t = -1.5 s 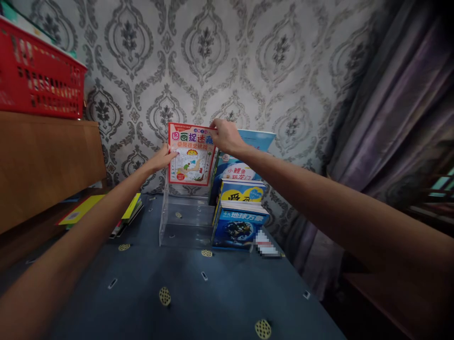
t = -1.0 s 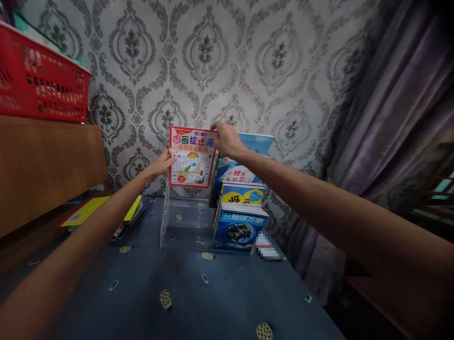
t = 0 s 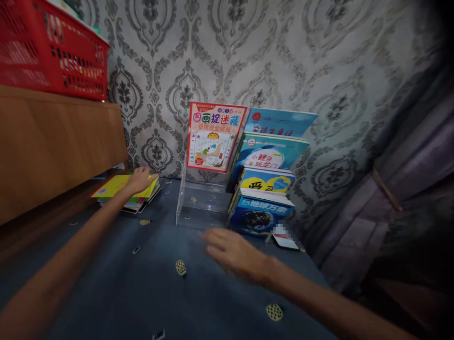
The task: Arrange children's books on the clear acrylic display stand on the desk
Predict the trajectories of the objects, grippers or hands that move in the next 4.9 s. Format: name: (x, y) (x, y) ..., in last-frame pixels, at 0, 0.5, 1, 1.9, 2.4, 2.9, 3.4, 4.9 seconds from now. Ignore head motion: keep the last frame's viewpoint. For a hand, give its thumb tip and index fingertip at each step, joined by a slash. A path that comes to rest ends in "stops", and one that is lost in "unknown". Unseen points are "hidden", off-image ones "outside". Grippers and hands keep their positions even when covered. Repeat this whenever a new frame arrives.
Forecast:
yellow math workbook: (125, 186) (128, 187) (127, 197) (161, 273) (208, 312) (210, 310) (213, 300) (212, 294)
left hand: (160, 172)/(154, 171) (146, 199)/(143, 192) (135, 214)/(138, 202) (171, 315)/(185, 290) outside (184, 259)/(186, 256) (187, 261)/(188, 253) (187, 244)/(190, 239)
right hand: (215, 248)/(202, 253) (206, 279)/(195, 278) (207, 274)/(196, 276) (211, 277)/(201, 274) (201, 299)/(191, 285) (200, 297)/(191, 283) (198, 291)/(192, 270) outside/(160, 339)

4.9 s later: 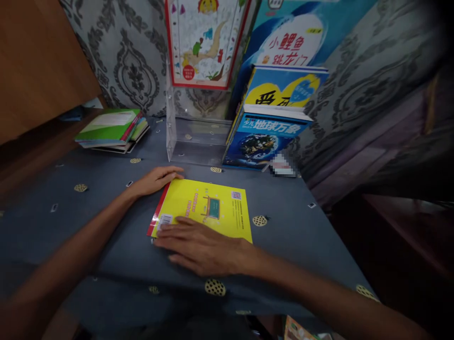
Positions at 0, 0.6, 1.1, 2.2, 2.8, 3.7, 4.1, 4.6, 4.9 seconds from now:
yellow math workbook: (204, 211) (204, 215) (202, 215) (204, 215) (203, 213) (203, 212) (214, 229) (222, 211) (230, 219)
left hand: (179, 174)/(185, 172) (173, 163)/(180, 159) (174, 164)/(180, 164) (217, 207)/(218, 196) (217, 212)/(217, 202) (209, 237)/(216, 241) (222, 241)/(216, 248) (209, 173)/(209, 177) (204, 182)/(204, 184)
right hand: (171, 256)/(155, 241) (161, 204)/(156, 194) (180, 200)/(174, 187) (218, 251)/(213, 216) (230, 192)/(226, 178) (235, 190)/(231, 177) (247, 183)/(238, 176) (289, 179)/(256, 178) (266, 188)/(250, 178)

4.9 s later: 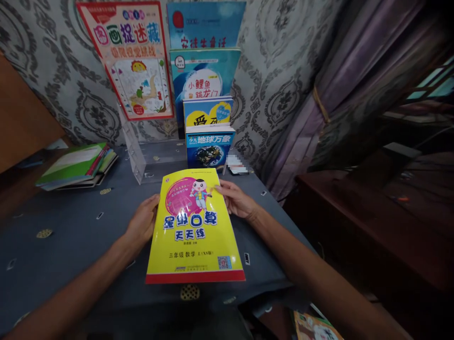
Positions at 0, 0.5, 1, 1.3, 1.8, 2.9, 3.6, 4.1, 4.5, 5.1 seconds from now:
left hand: (167, 196)/(167, 198) (167, 203)/(164, 207) (171, 209)/(173, 206) (168, 210)/(173, 205) (168, 208)/(172, 205) (196, 194)/(199, 191) (196, 195)/(199, 192) (195, 195)/(199, 190) (194, 195)/(199, 192) (191, 193)/(195, 191)
right hand: (213, 189)/(204, 184) (207, 199)/(207, 193) (195, 197)/(190, 191) (160, 210)/(159, 195) (200, 195)/(195, 186) (236, 273)/(218, 249) (183, 311)/(187, 259) (233, 284)/(220, 259) (207, 232)/(203, 226) (197, 199)/(196, 189)

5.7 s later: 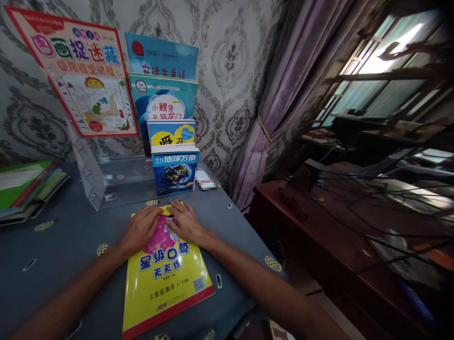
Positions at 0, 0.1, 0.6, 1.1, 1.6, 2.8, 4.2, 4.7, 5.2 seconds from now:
yellow math workbook: (163, 259) (165, 261) (165, 258) (165, 259) (167, 259) (168, 254) (159, 244) (151, 247) (151, 249)
left hand: (159, 216)/(164, 214) (159, 216)/(164, 215) (160, 218)/(164, 217) (158, 218)/(164, 218) (159, 216)/(164, 217) (140, 221)/(141, 212) (134, 210)/(141, 212) unknown
right hand: (167, 221)/(166, 208) (167, 222)/(166, 209) (166, 222)/(165, 209) (167, 221)/(164, 210) (167, 220)/(165, 208) (169, 219)/(171, 207) (169, 205)/(182, 194) (162, 207)/(163, 213) (161, 209)/(164, 215)

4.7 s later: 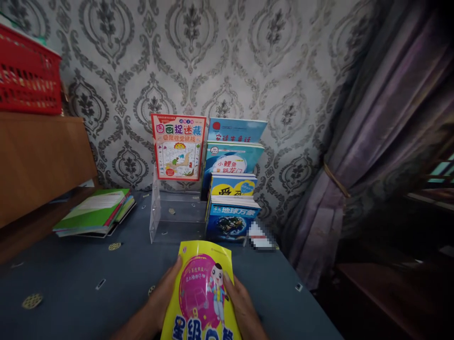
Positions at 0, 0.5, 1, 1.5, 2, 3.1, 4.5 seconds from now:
yellow math workbook: (201, 319) (202, 324) (199, 325) (193, 309) (192, 310) (182, 280) (184, 276)
right hand: (219, 269)/(213, 271) (218, 271)/(214, 276) (218, 275)/(213, 275) (215, 284)/(207, 280) (215, 285)/(207, 278) (208, 279)/(199, 274) (210, 291)/(204, 279)

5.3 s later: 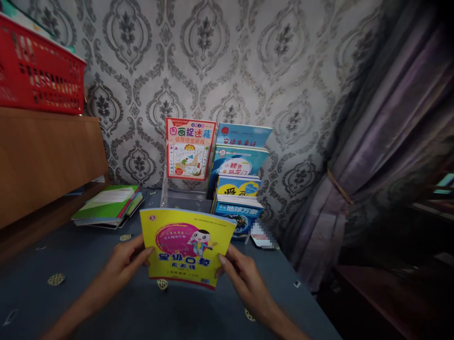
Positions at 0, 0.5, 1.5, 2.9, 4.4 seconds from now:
yellow math workbook: (185, 253) (175, 198) (175, 110) (187, 124) (191, 144)
left hand: (153, 247)/(162, 246) (145, 198)/(151, 196) (147, 115)/(150, 116) (167, 128)/(169, 126) (171, 141)/(171, 145)
right hand: (217, 255)/(209, 258) (209, 203)/(205, 208) (205, 118)/(199, 114) (209, 129)/(209, 123) (205, 125)/(208, 123)

